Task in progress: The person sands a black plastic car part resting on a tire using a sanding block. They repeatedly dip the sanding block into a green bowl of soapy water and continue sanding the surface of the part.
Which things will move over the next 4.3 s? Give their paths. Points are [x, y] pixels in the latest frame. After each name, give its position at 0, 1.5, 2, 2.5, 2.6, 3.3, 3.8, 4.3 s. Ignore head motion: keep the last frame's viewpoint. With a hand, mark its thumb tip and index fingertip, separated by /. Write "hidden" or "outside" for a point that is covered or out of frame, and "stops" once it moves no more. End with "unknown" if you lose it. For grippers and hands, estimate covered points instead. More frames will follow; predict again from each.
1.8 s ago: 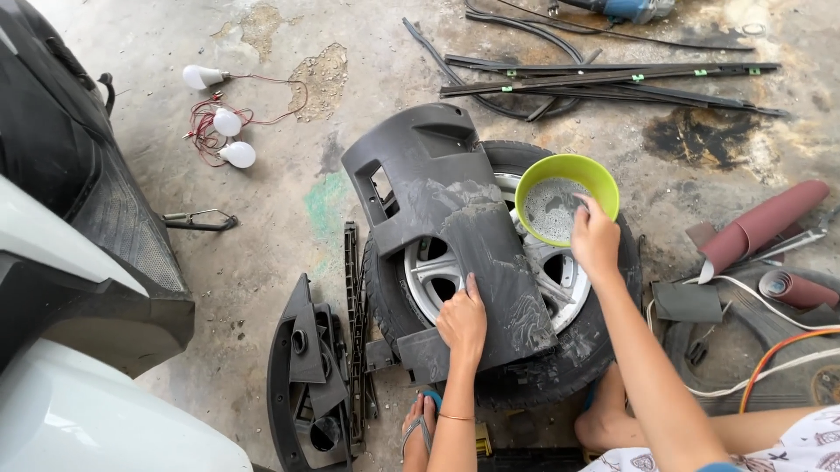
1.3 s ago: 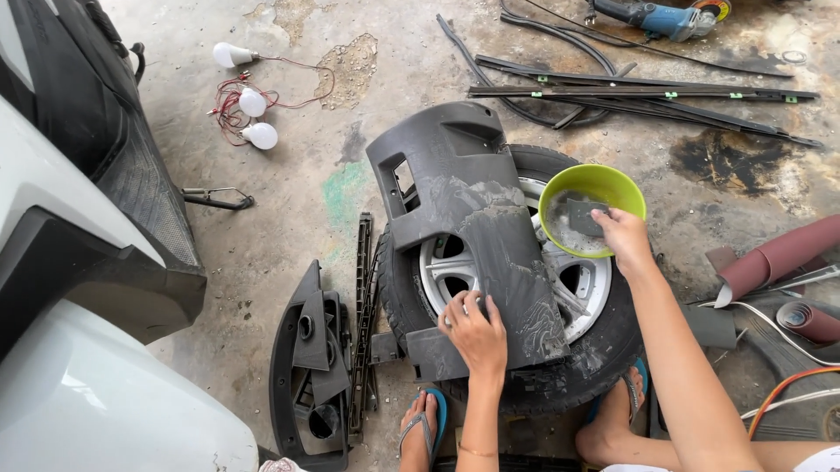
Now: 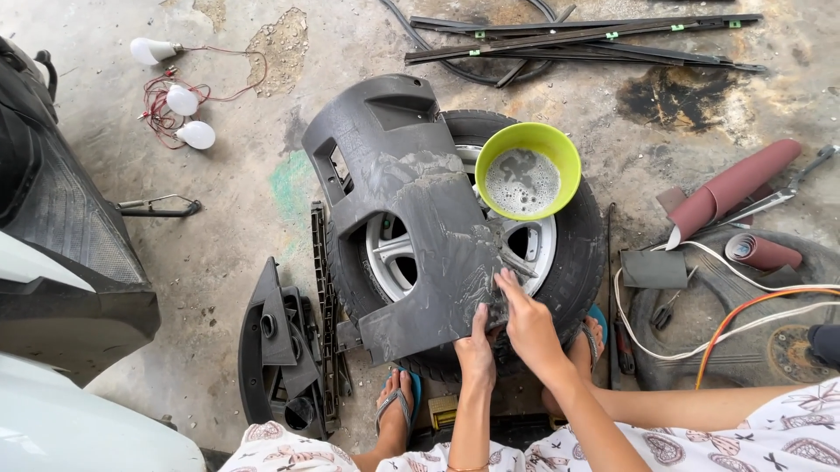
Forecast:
black plastic car panel: [420, 198] [396, 192] [394, 188] [401, 184] stops
left hand: [485, 306]/[493, 308] [444, 293]/[429, 282] [441, 293]/[423, 282] [444, 281]/[423, 280] [443, 283]/[421, 285] [449, 283]/[436, 281] [455, 291]/[454, 295] [449, 285]/[458, 296]
right hand: [507, 305]/[497, 274] [514, 347]/[485, 307] [506, 334]/[480, 291] [503, 315]/[477, 282] [504, 328]/[478, 290] [519, 284]/[493, 257] [498, 325]/[471, 293] [488, 288]/[497, 284]

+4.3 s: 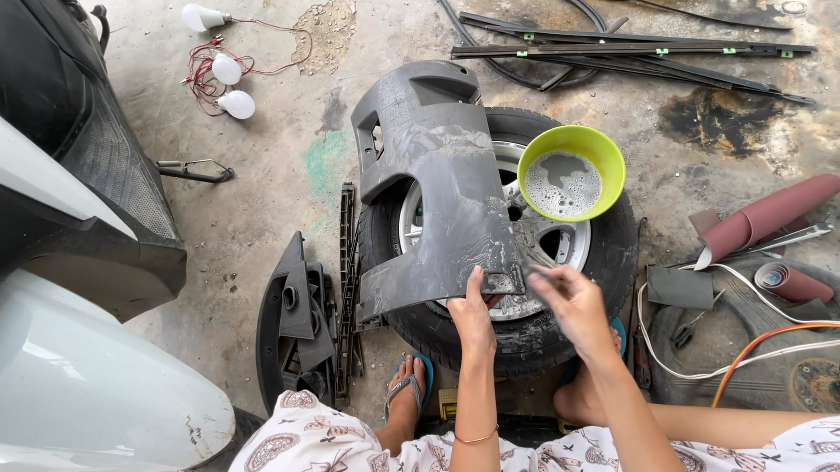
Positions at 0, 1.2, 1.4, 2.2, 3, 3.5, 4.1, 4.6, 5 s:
small dark gray sanding pad: [533, 271] [526, 265] [528, 269] [526, 285] [519, 279] [514, 267] [510, 284] [513, 273] [512, 262]
left hand: [480, 274]/[485, 286] [484, 266]/[456, 273] [485, 277]/[469, 287] [479, 266]/[469, 307] [471, 268]/[459, 311] [474, 282]/[454, 290] [467, 264]/[452, 309] stops
right hand: [526, 278]/[534, 275] [518, 261]/[527, 265] [514, 272]/[527, 274] [518, 287]/[527, 295] [510, 284]/[519, 291] [504, 271]/[516, 274] [504, 287]/[511, 297] [504, 277]/[513, 286] [507, 261]/[508, 270]

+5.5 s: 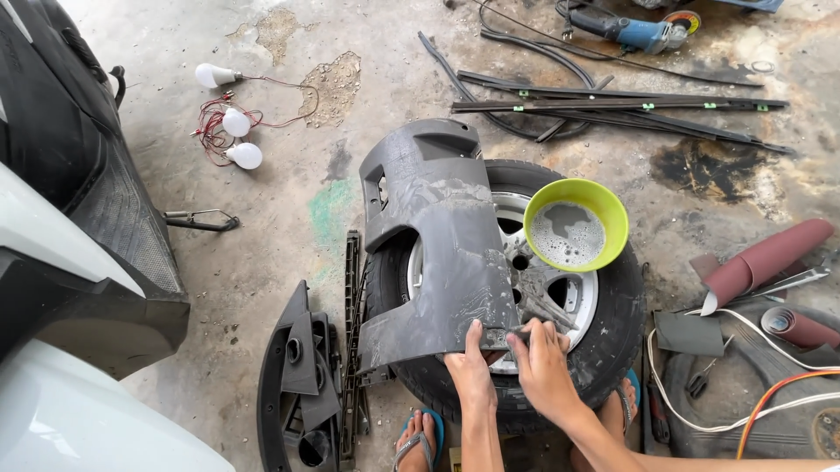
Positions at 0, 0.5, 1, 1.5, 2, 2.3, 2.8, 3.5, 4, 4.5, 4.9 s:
small dark gray sanding pad: [522, 334] [528, 340] [514, 327] [516, 307] [530, 316] [512, 311] [525, 307] [511, 362] [507, 325] [551, 258] [578, 216]
left hand: [478, 320]/[470, 362] [478, 320]/[480, 350] [476, 321]/[463, 367] [477, 325]/[456, 319] [504, 326]/[508, 358] [506, 334]/[513, 338] [452, 295]/[437, 310] [479, 293]/[465, 316] [472, 291]/[466, 313] [458, 283]/[461, 306] [459, 283]/[461, 303]
right hand: [513, 337]/[521, 345] [523, 344]/[530, 349] [505, 329]/[519, 341] [511, 308]/[521, 314] [522, 314]/[538, 327] [504, 313]/[513, 319] [509, 310]/[520, 309] [523, 374]/[506, 340] [519, 334]/[502, 304] [516, 331]/[498, 310] [571, 233]/[566, 217]

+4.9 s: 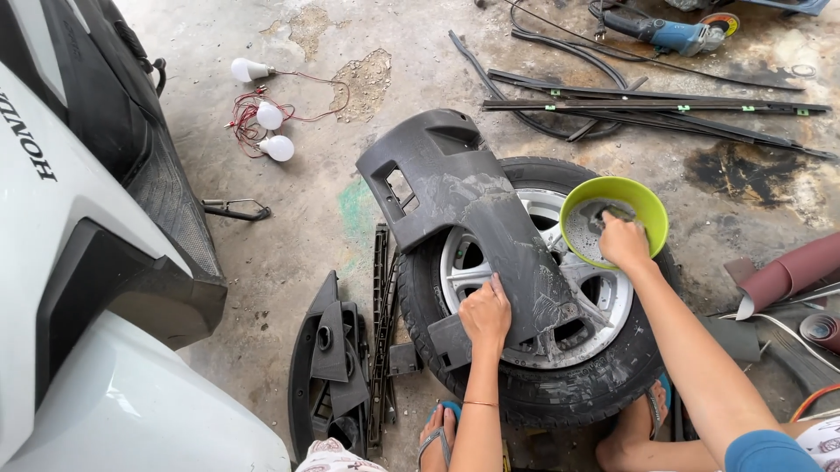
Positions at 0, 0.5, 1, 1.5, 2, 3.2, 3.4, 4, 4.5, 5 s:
small dark gray sanding pad: [612, 215] [538, 323] [534, 324] [530, 325] [547, 314] [551, 329] [556, 325] hidden hidden hidden
left hand: [494, 277]/[494, 298] [499, 281]/[493, 303] [498, 277]/[493, 301] [498, 278]/[493, 303] [498, 280]/[494, 302] [499, 280]/[496, 306] [499, 281]/[496, 307] [501, 282]/[499, 306] [495, 291]/[494, 303] [492, 296]/[491, 305]
right hand: [604, 232]/[599, 215] [546, 354]/[523, 319] [572, 295]/[563, 286] [540, 344]/[522, 319] [549, 322]/[542, 308] [548, 338]/[546, 340] [555, 331]/[557, 332] [539, 322]/[524, 291] [523, 308]/[508, 282] [507, 289]/[491, 271]

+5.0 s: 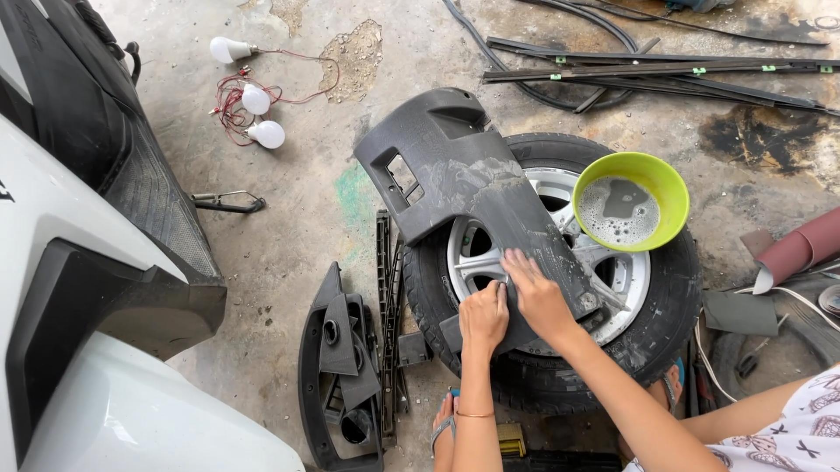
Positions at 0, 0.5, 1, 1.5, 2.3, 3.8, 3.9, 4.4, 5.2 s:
small dark gray sanding pad: hidden [512, 271] hidden hidden hidden hidden hidden hidden [507, 287]
left hand: [502, 285]/[501, 293] [498, 288]/[504, 292] [479, 292]/[488, 303] [478, 290]/[486, 304] [480, 291]/[485, 288] [478, 289]/[487, 304] [478, 288]/[486, 302] [479, 289]/[484, 287] [480, 290]/[486, 304]
right hand: [518, 278]/[501, 259] [520, 292]/[500, 274] [529, 327]/[525, 293] [532, 325]/[517, 296] [526, 314]/[512, 286] [543, 339]/[523, 304] [542, 338]/[524, 304] [526, 313]/[515, 285] [518, 311]/[509, 283]

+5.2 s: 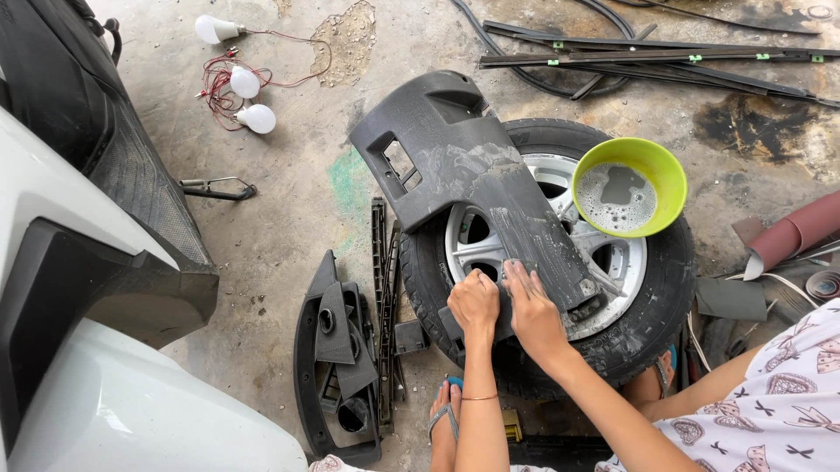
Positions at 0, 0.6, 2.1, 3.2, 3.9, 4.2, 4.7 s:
small dark gray sanding pad: [509, 275] hidden [543, 271] hidden [539, 319] hidden hidden
left hand: [479, 279]/[485, 293] [477, 280]/[484, 291] [530, 277]/[535, 264] [529, 279]/[533, 272] [492, 271]/[491, 259] [471, 269]/[471, 260] [480, 269]/[479, 264]
right hand: [520, 299]/[512, 270] [530, 324]/[522, 297] [546, 291]/[544, 258] [551, 279]/[545, 279] [548, 338]/[535, 330] [523, 311]/[518, 281] [542, 343]/[528, 332]

